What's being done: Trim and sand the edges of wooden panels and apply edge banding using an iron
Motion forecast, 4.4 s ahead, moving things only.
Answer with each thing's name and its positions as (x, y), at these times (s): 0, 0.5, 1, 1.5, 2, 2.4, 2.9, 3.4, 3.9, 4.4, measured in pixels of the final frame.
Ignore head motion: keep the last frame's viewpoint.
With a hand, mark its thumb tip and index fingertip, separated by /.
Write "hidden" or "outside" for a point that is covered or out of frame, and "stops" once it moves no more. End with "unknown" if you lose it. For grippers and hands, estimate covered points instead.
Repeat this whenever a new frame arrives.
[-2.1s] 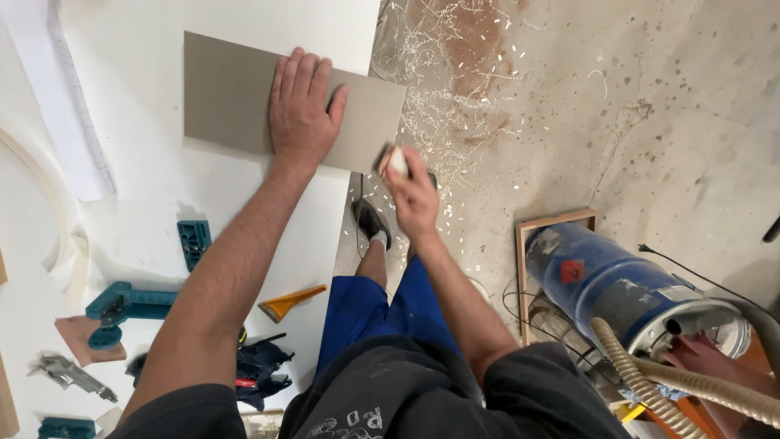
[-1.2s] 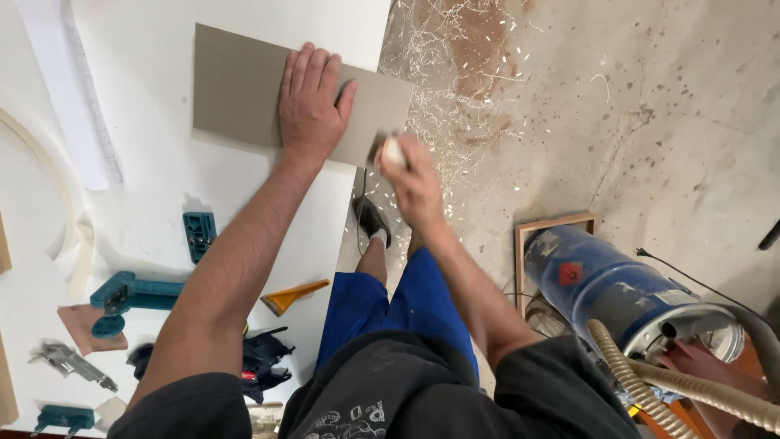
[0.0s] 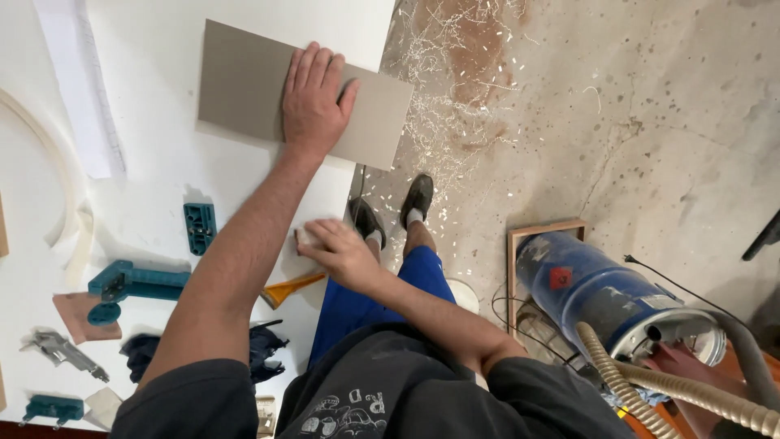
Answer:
grey-brown wooden panel: (303, 95) (303, 95) (303, 95) (303, 95) (303, 95) (314, 97) outside hidden outside outside
left hand: (357, 81)/(341, 56) (360, 83)/(342, 59) (357, 84)/(342, 61) (360, 83)/(345, 59) (359, 82)/(344, 56) (357, 74)/(322, 32) (84, 30)/(101, 11) outside outside/(461, 4) (451, 77)/(481, 72)
right hand: (311, 250)/(300, 246) (429, 143)/(438, 114) (390, 138)/(391, 142) (401, 94)/(405, 94) (379, 155)/(378, 163) (379, 92)/(380, 104) outside outside outside outside

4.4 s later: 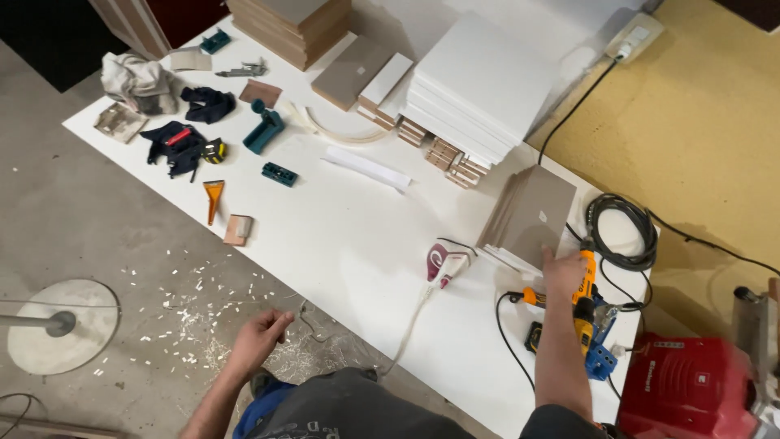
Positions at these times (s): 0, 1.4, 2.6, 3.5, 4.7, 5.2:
grey-brown wooden panel: (352, 69) (352, 69) (351, 71) (288, 189) (348, 200) (345, 185)
left hand: (289, 315)/(286, 334) (159, 233)/(162, 237) (180, 190)/(181, 196) (234, 186)/(236, 155) (321, 200)/(325, 184) (326, 138)/(323, 134)
right hand: (546, 246)/(571, 257) (343, 107)/(349, 118) (338, 99)/(339, 104) (276, 212)/(291, 198) (350, 206)/(366, 199) (364, 194)/(371, 179)

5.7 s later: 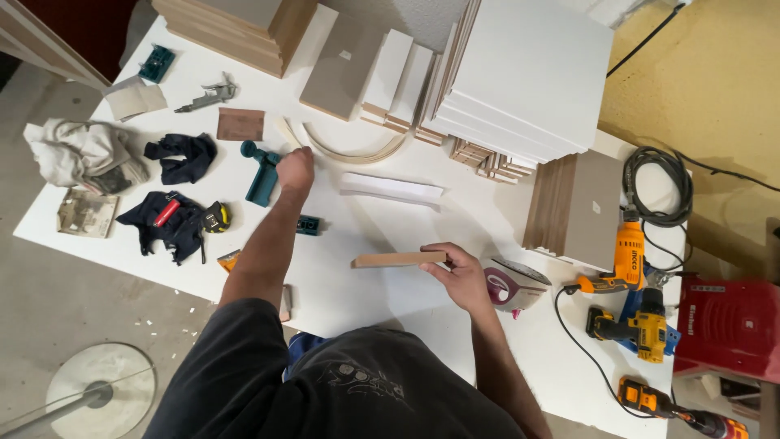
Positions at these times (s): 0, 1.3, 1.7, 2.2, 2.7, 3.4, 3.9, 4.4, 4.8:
grey-brown wooden panel: (400, 260) (409, 281) (407, 280) (401, 272) (401, 269) (398, 274) stops
cream edge banding strip: (289, 137) (410, 267) (409, 270) (403, 266) (402, 265) hidden hidden hidden hidden
folded white paper sheet: (392, 189) (392, 189) (392, 189) (392, 189) (412, 186) (376, 250) (393, 258) (390, 256) (383, 252)
left hand: (309, 158)/(306, 158) (372, 275)/(378, 267) (370, 275)/(376, 271) (364, 237)/(365, 237) (380, 194)/(383, 196) (359, 244)/(359, 233) (385, 264)/(386, 255) (386, 264)/(397, 254) (384, 261)/(387, 263)
right hand: (424, 266)/(426, 248) (442, 272)/(443, 268) (442, 272)/(443, 270) (437, 271)/(439, 265) (437, 270)/(438, 262) (436, 260)/(439, 258) (436, 261)/(439, 254) (438, 259)/(439, 253) (460, 254)/(459, 244)

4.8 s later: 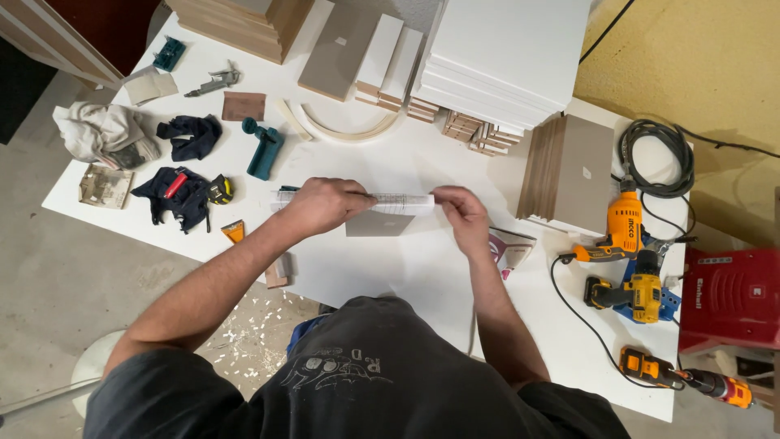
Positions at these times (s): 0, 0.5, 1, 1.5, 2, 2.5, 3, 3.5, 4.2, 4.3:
folded white paper sheet: (366, 202) (365, 203) (349, 207) (349, 205) (347, 204) (353, 201) (349, 202) (329, 204) (333, 204) (344, 202)
purple and white clothes iron: (511, 250) (511, 250) (511, 250) (511, 250) (511, 250) (517, 207) (450, 200) (382, 194) (394, 195) (419, 192)
left hand: (365, 205)/(368, 208) (359, 214)/(366, 207) (364, 255)/(347, 245) (366, 217)/(359, 200) (363, 212)/(355, 196) (369, 210)/(361, 194) (371, 211)/(363, 194) (373, 211)/(365, 192) (373, 211)/(364, 189) (372, 214)/(364, 196)
right hand: (440, 204)/(438, 193) (411, 207)/(410, 204) (410, 210)/(413, 214) (411, 210)/(409, 210) (499, 287)/(516, 273) (512, 224)/(534, 228) (438, 189)/(467, 175) (372, 194)/(403, 177) (382, 191)/(413, 175) (410, 187)/(441, 175)

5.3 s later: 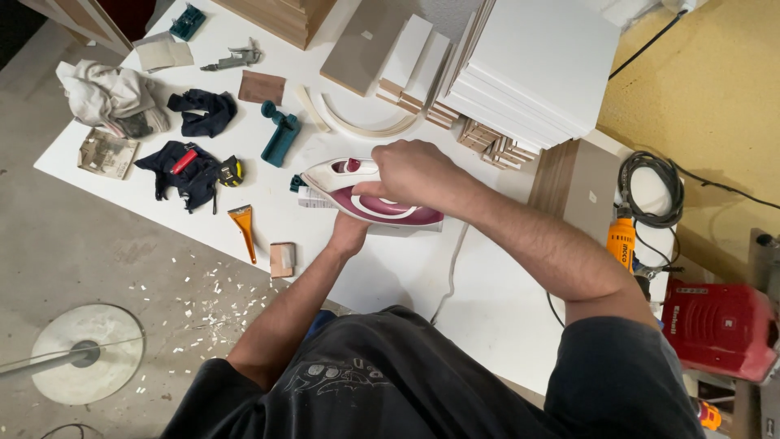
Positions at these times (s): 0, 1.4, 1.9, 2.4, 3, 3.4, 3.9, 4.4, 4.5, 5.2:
folded white paper sheet: (316, 199) (312, 204) (358, 202) (335, 202) (356, 201) (377, 198) (375, 195) (375, 194) (376, 199) (400, 206)
purple and white clothes iron: (372, 194) (364, 196) (440, 200) (405, 200) (442, 200) (510, 196) (501, 219) (493, 237) stops
left hand: (390, 213)/(381, 192) (392, 213)/(383, 194) (392, 213)/(383, 197) (388, 215)/(382, 195) (391, 212)/(381, 191) (384, 209)/(377, 192) (384, 207)/(378, 189) (381, 209)/(376, 192) (383, 210)/(377, 192) (397, 225)/(388, 207)
right hand: (354, 191)/(387, 173) (345, 195)/(379, 175) (429, 195)/(458, 184) (387, 198)/(419, 180) (428, 196)/(457, 181) (510, 207)/(529, 203) (490, 233)/(503, 232) (476, 256)/(488, 258) (464, 271)/(470, 275) (460, 208)/(466, 208)

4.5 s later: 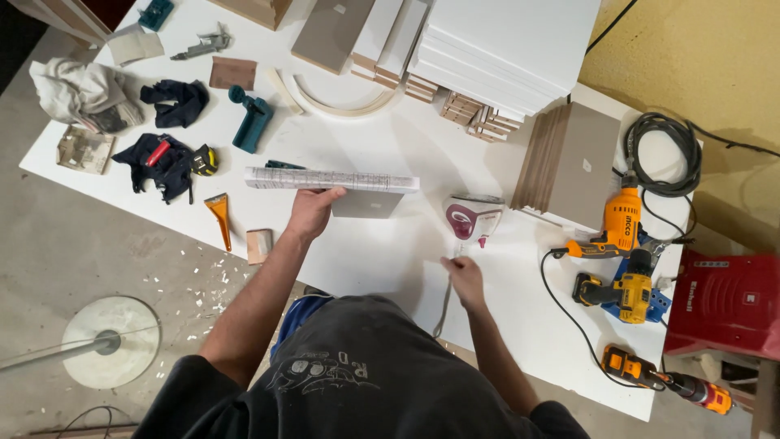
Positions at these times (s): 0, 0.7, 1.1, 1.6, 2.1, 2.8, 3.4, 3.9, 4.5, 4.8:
small wooden sanding block: (258, 246) (258, 246) (257, 248) (254, 249) (344, 203) (395, 218) (311, 202) (348, 217) (386, 217) (348, 210)
grey-brown wooden panel: (362, 202) (364, 205) (282, 222) (111, 288) (259, 226) (348, 221) (348, 222) (341, 218) (347, 218) (340, 217)
cream edge banding strip: hidden hidden (275, 204) (84, 282) (255, 217) (349, 214) (322, 212) (335, 209) (347, 212) (334, 210)
folded white paper sheet: (331, 180) (342, 185) (350, 118) (312, 133) stops
left hand: (345, 191)/(339, 173) (357, 207)/(349, 188) (277, 226)/(267, 210) (112, 296)/(77, 290) (251, 237)/(239, 225) (342, 228)/(334, 211) (346, 230)/(340, 218) (341, 225)/(335, 212) stops
right hand: (442, 251)/(451, 256) (421, 185)/(428, 185) (408, 166)/(410, 173) (277, 258)/(257, 257) (337, 217)/(328, 199) (386, 231)/(383, 219) (303, 219)/(300, 207) (343, 229)/(340, 218) (378, 228)/(376, 219) (342, 225)/(341, 216)

